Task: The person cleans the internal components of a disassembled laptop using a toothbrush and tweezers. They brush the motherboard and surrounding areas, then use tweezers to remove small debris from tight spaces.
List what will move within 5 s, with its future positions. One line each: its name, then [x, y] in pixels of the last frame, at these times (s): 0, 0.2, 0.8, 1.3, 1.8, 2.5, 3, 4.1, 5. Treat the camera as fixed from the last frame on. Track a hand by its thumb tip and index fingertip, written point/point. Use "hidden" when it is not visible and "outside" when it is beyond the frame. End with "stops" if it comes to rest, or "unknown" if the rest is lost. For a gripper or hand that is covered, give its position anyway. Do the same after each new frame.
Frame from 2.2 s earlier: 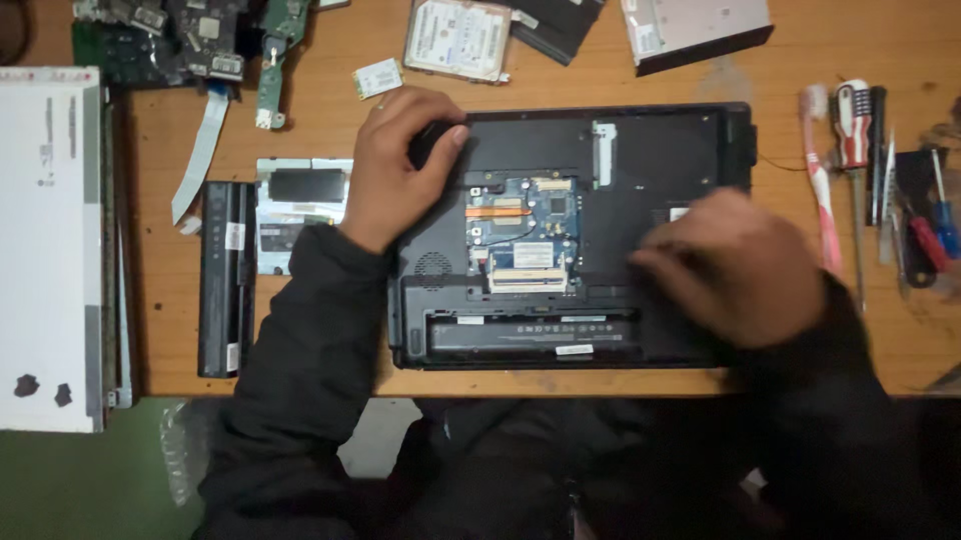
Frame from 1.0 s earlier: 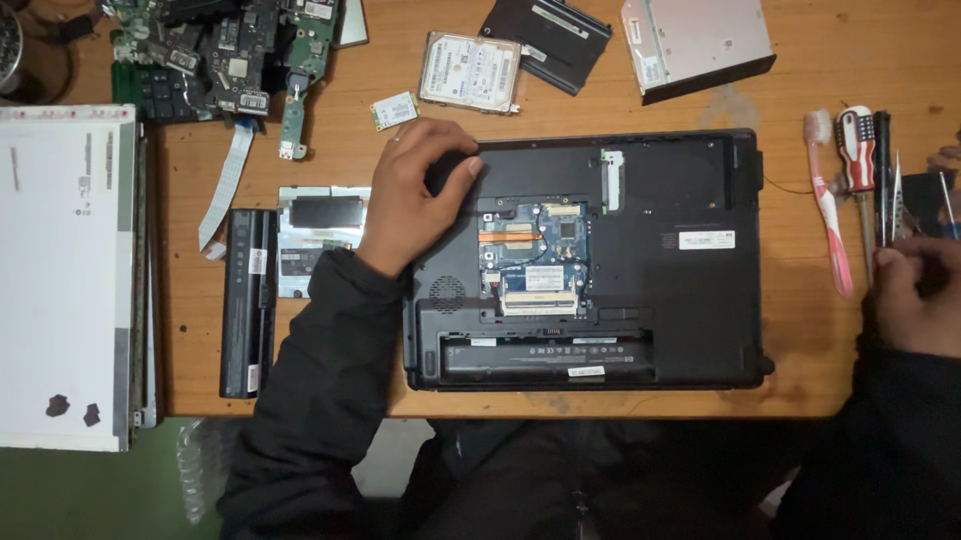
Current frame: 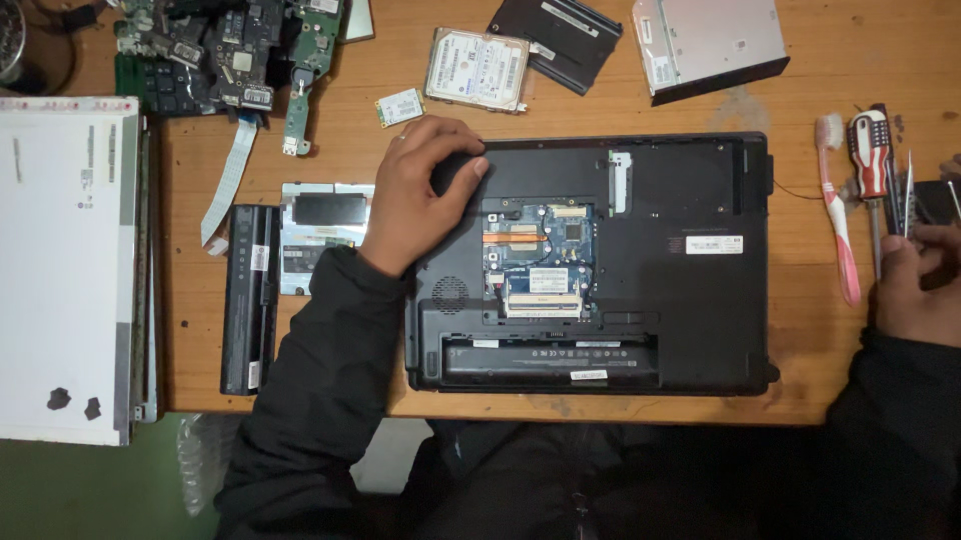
thin metal spudger: [905, 210] [905, 210] [919, 240] [941, 230] [810, 245] [585, 270] [545, 274] [563, 281] [552, 289]
right hand: [894, 249]/[916, 247] [902, 243]/[915, 244] [943, 247]/[949, 250] [928, 252]/[939, 252] [873, 228]/[875, 216] [590, 261]/[573, 265] [577, 287]/[557, 264] [597, 288]/[567, 277] [569, 315]/[550, 284]

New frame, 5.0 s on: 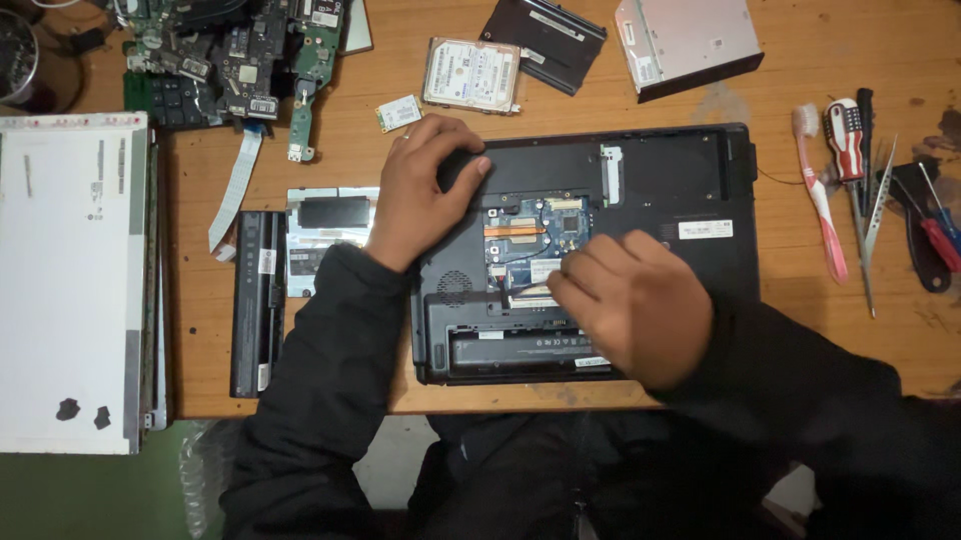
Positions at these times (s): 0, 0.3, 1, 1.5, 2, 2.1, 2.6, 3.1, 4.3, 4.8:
thin metal spudger: [563, 279] [565, 285] [580, 286] [587, 287] [580, 286] [576, 285] [582, 290] [584, 288] [585, 289] [634, 265]
left hand: [483, 165]/[475, 149] [485, 165]/[475, 150] [484, 166]/[476, 151] [486, 165]/[477, 148] [486, 165]/[477, 149] [492, 164]/[484, 148] [488, 320]/[511, 299] [508, 307]/[506, 297] [516, 309]/[505, 295] [508, 305]/[497, 307]
right hand: [579, 306]/[559, 277] [588, 303]/[558, 282] [589, 294]/[571, 287] [592, 294]/[574, 287] [587, 294]/[566, 284] [585, 291]/[564, 281] [585, 294]/[567, 289] [574, 299]/[566, 288] [580, 299]/[570, 287] [637, 273]/[626, 251]

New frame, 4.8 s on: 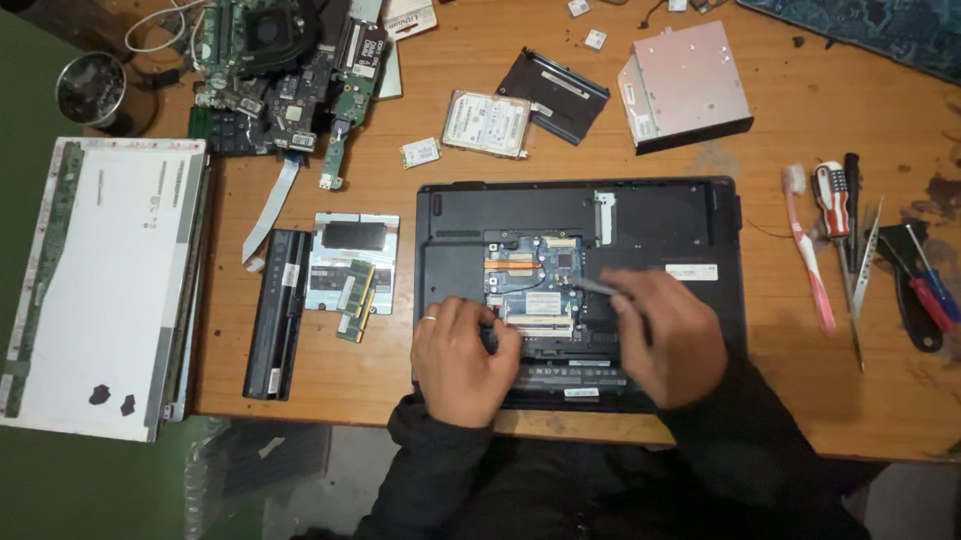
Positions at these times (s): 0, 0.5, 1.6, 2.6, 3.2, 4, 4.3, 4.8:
thin metal spudger: [616, 294] [613, 303] [572, 306] [540, 262] [524, 259] [527, 253] [534, 240] [541, 245]
right hand: [618, 301]/[608, 281] [602, 300]/[583, 298] [530, 298]/[505, 282] [510, 285]/[506, 287] [494, 285]/[495, 286] [498, 282]/[500, 290] [503, 270]/[503, 281] [506, 277]/[501, 287]

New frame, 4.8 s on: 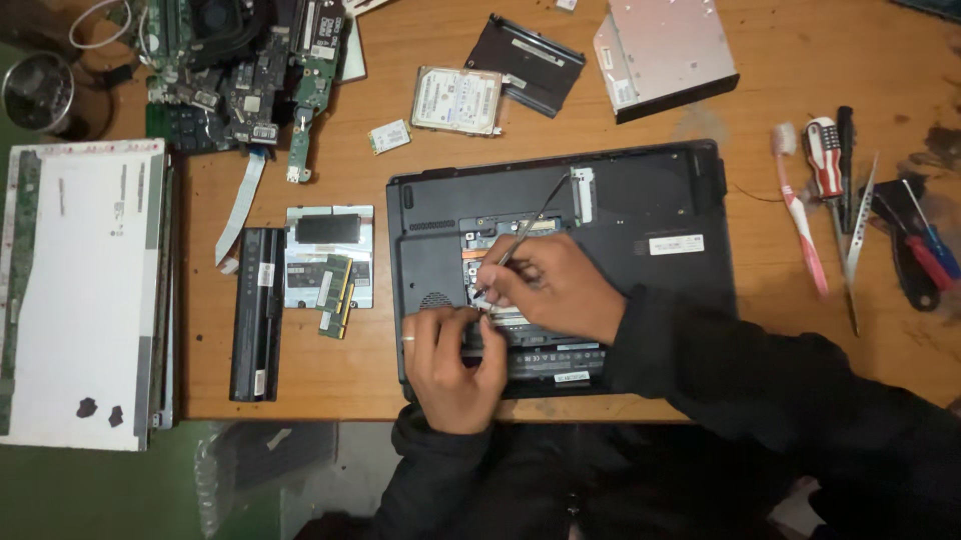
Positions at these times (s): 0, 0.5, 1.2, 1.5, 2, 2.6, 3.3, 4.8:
pink and white toothbrush: [797, 210] [797, 210] [797, 210] [797, 210] [797, 210] [797, 210] [797, 210] [537, 382]
thin metal spudger: [524, 234] [545, 253] [522, 279] [533, 288] [564, 301] [556, 410] [771, 294] [771, 294]
small white cable connector: [478, 297] [479, 301] [470, 309] [469, 305] [478, 313] [491, 319] [488, 317] [476, 314]
right hand: [488, 271]/[484, 282] [497, 285]/[496, 278] [496, 318]/[495, 309] [500, 323]/[499, 312] [511, 328]/[504, 319] [531, 401]/[523, 377] [841, 294]/[831, 273] [580, 427]/[555, 381]

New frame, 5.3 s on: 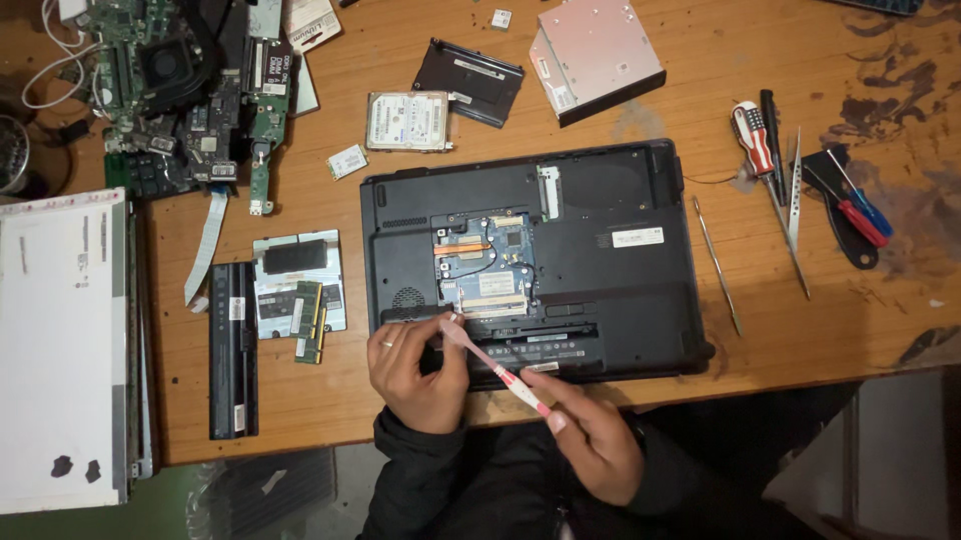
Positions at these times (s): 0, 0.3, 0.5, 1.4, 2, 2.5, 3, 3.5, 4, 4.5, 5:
pink and white toothbrush: [515, 384] [521, 380] [522, 373] [514, 381] [523, 371] [519, 379] [512, 386] [522, 375] [521, 378] [651, 293] [744, 241]
right hand: [552, 414]/[526, 373] [558, 401]/[536, 364] [555, 406]/[530, 363] [554, 411]/[525, 370] [560, 405]/[531, 369] [558, 407]/[529, 372] [555, 407]/[523, 373] [558, 408]/[529, 371] [560, 401]/[529, 366] [675, 351]/[684, 308] [803, 253]/[817, 259]

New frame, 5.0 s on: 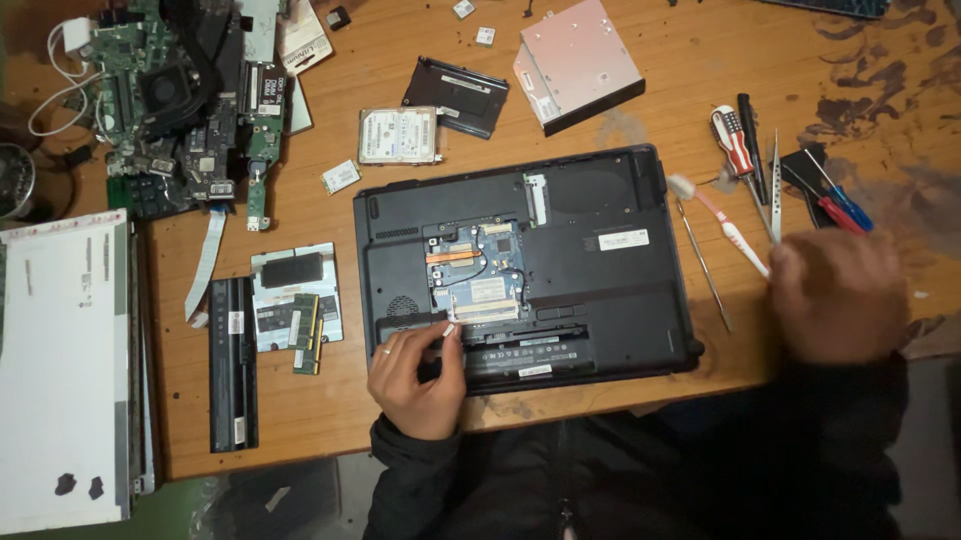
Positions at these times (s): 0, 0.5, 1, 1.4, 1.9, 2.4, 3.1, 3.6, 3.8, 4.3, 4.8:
perforated metal tweezers: [776, 189] [769, 177] [847, 178] [705, 308] [576, 356] [548, 318] [540, 310] [535, 312] stops
right hand: [784, 248]/[799, 253] [765, 199]/[786, 215] [857, 183]/[853, 176] [695, 289]/[716, 261] [557, 349]/[557, 321] [508, 317]/[497, 296] [504, 326]/[495, 318] [494, 326]/[485, 316] stops

